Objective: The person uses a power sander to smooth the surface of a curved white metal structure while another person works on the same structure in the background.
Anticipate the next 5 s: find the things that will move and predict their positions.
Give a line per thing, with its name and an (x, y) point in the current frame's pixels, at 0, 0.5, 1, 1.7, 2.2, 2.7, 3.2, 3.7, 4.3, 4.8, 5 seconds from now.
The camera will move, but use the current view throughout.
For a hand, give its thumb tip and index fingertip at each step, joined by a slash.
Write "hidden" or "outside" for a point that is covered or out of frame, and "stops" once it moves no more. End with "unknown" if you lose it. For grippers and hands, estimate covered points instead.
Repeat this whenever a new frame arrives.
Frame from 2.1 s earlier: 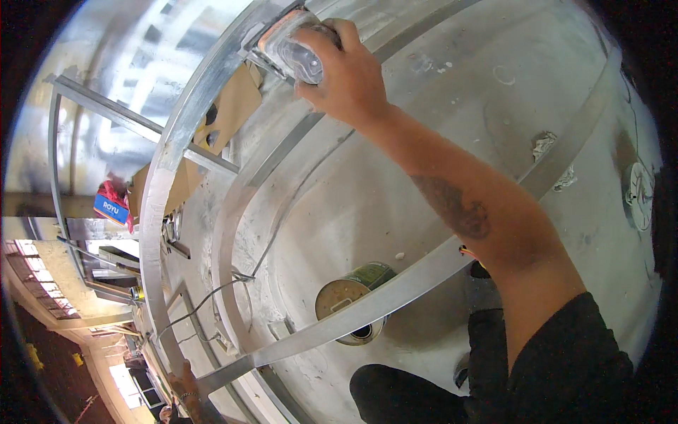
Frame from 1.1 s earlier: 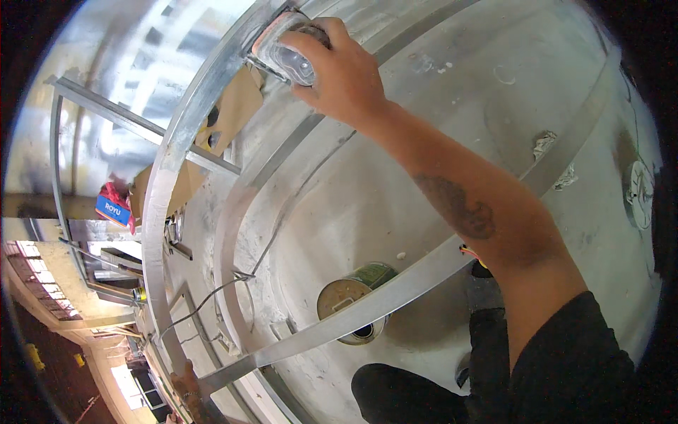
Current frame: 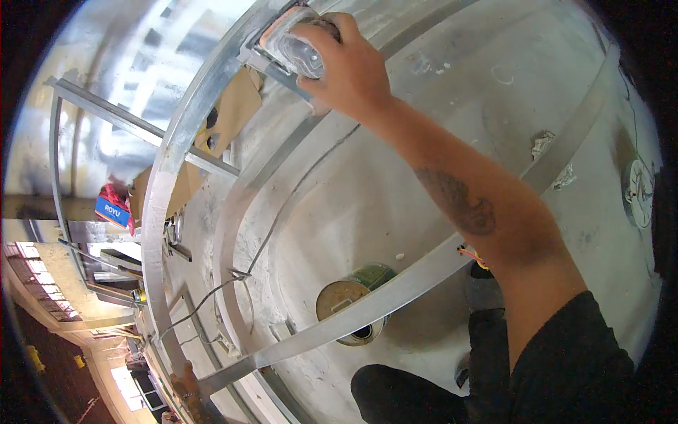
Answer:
gray and orange power sander: (295, 42) (310, 25) (352, 1) (335, 25) (323, 38) (355, 20) outside outside outside outside outside
left hand: (186, 360)/(177, 369) (186, 360)/(179, 368) (188, 360)/(179, 369) (188, 360)/(181, 368) (189, 362)/(181, 367) (189, 356)/(182, 362) (197, 347)/(195, 359) (182, 364)/(174, 371) (184, 353)/(175, 363) (184, 215)/(162, 221) outside/(275, 12)
right hand: (301, 75)/(293, 29) (312, 53)/(318, 1) outside (341, 49)/(350, 4) (324, 58)/(331, 15) (353, 34)/outside outside outside outside outside outside

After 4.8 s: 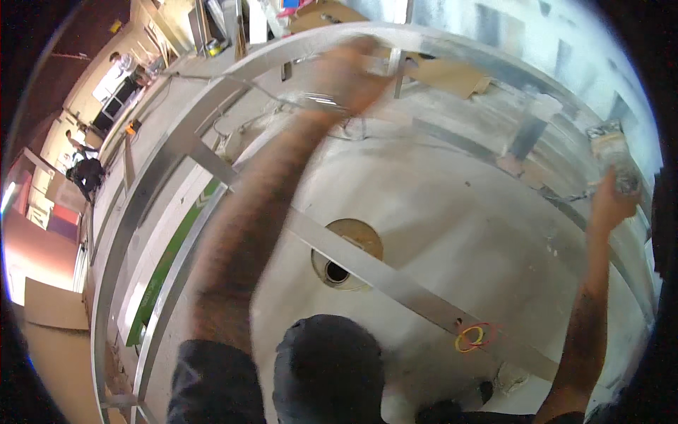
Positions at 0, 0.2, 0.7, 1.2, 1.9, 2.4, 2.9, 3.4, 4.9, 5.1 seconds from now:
gray and orange power sander: (614, 156) (612, 154) (609, 163) (603, 163) (577, 155) (581, 157) (602, 164) (594, 158) (584, 149) (578, 146)
left hand: (405, 70)/(380, 47) (609, 173)/(581, 121) (622, 194)/(591, 185) (617, 176)/(598, 184) (577, 187)/(557, 169) (586, 188)/(565, 173) (618, 190)/(593, 193) (609, 174)/(590, 190) (577, 140)/(583, 152) (571, 141)/(576, 150)
right hand: (611, 163)/(634, 179) (603, 158)/(631, 171) (592, 175)/(629, 175) (591, 182)/(620, 169) (551, 182)/(585, 176) (559, 182)/(590, 175) (590, 185)/(622, 174) (589, 180)/(611, 164) (580, 175)/(602, 154) (575, 174)/(594, 148)

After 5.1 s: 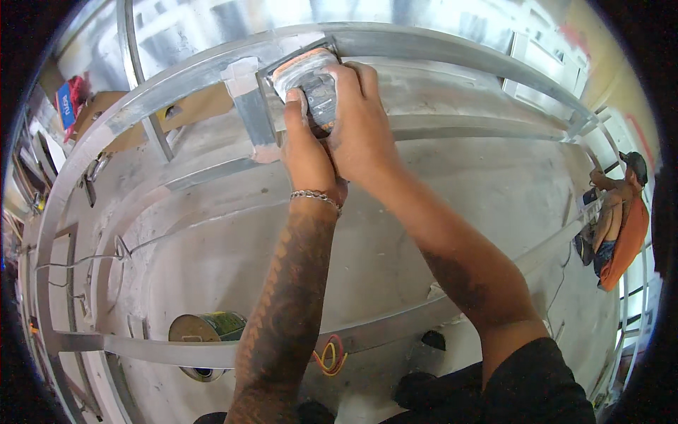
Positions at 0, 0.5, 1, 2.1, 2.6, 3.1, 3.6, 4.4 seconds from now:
left hand: (286, 89)/(318, 86) (288, 86)/(320, 81) (282, 91)/(318, 85) (278, 82)/(317, 78) (282, 81)/(316, 80) (282, 83)/(315, 80) (285, 85)/(317, 85) (271, 79)/(309, 75)
right hand: (329, 113)/(332, 65) (325, 117)/(328, 68) (329, 117)/(328, 69) (321, 113)/(326, 63) (323, 113)/(328, 63) (322, 119)/(325, 70) (321, 118)/(327, 70) (315, 115)/(320, 64)

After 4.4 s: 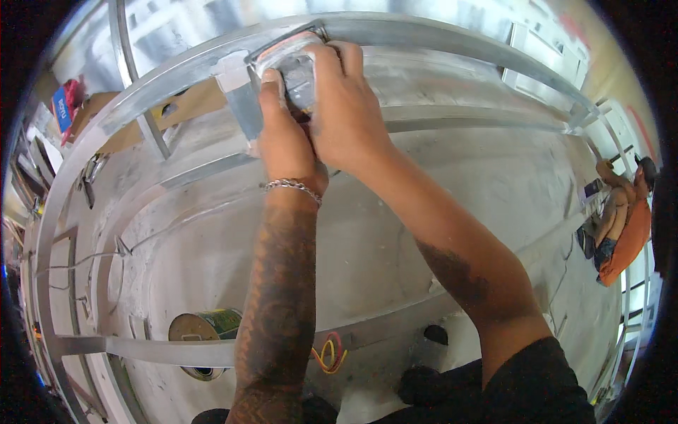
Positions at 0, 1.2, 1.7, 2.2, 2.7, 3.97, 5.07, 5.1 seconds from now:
gray and orange power sander: (291, 68) (295, 74) (305, 77) (301, 77) (296, 72) (303, 77) (310, 70) (311, 71)
left hand: (263, 69)/(304, 64) (264, 77)/(303, 73) (280, 76)/(314, 83) (278, 80)/(308, 85) (270, 77)/(301, 79) (287, 79)/(313, 87) (294, 70)/(320, 81) (296, 71)/(319, 80)
right hand: (311, 104)/(315, 52) (311, 110)/(318, 59) (321, 109)/(328, 62) (319, 108)/(325, 61) (313, 105)/(321, 57) (318, 109)/(329, 59) (325, 103)/(334, 50) (325, 104)/(334, 51)

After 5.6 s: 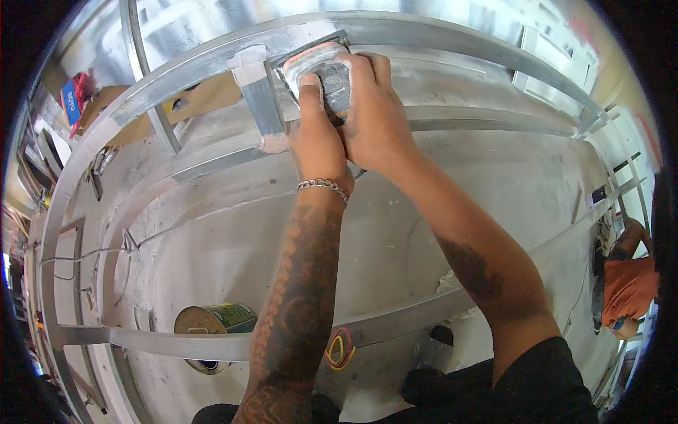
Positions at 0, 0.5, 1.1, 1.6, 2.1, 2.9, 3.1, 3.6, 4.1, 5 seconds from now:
gray and orange power sander: (321, 74) (319, 76) (319, 77) (347, 62) (308, 62) (314, 70) (301, 72) (308, 71) (307, 69) (303, 73)
left hand: (304, 73)/(335, 82) (304, 74)/(331, 82) (304, 75)/(330, 85) (334, 60)/(351, 78) (288, 71)/(316, 72) (298, 77)/(326, 80) (277, 83)/(311, 82) (283, 80)/(315, 84) (284, 74)/(311, 75) (283, 80)/(314, 80)
right hand: (337, 107)/(343, 56) (337, 106)/(342, 58) (336, 106)/(342, 59) (353, 95)/(373, 44) (332, 90)/(334, 47) (336, 98)/(339, 60) (320, 102)/(320, 63) (328, 103)/(330, 64) (326, 98)/(330, 58) (323, 103)/(325, 63)

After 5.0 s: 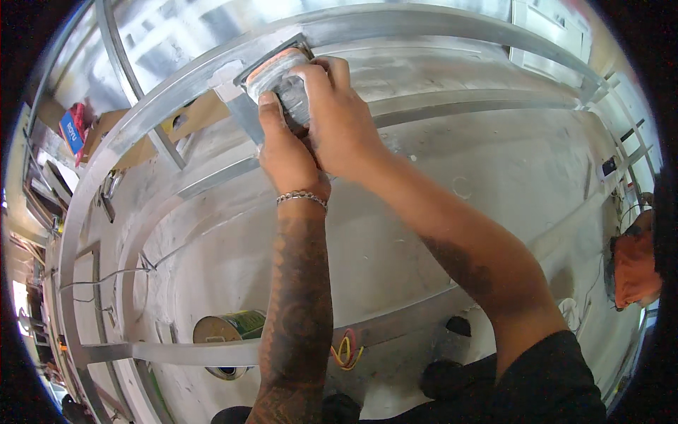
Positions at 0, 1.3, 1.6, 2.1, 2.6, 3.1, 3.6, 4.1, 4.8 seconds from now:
gray and orange power sander: (281, 82) (281, 64) (281, 67) (247, 77) (251, 79) (296, 79) (260, 89) (269, 78) (246, 80)
left hand: (260, 92)/(294, 85) (254, 72)/(290, 68) (256, 75)/(290, 70) (217, 94)/(260, 81) (218, 98)/(255, 81) (268, 86)/(304, 92) (228, 111)/(266, 94) (233, 99)/(275, 87) (210, 102)/(252, 81)
right hand: (305, 108)/(300, 68) (301, 96)/(304, 48) (303, 98)/(302, 49) (267, 106)/(263, 69) (267, 113)/(260, 74) (313, 111)/(314, 71) (272, 121)/(267, 86) (283, 113)/(279, 72) (260, 111)/(252, 71)

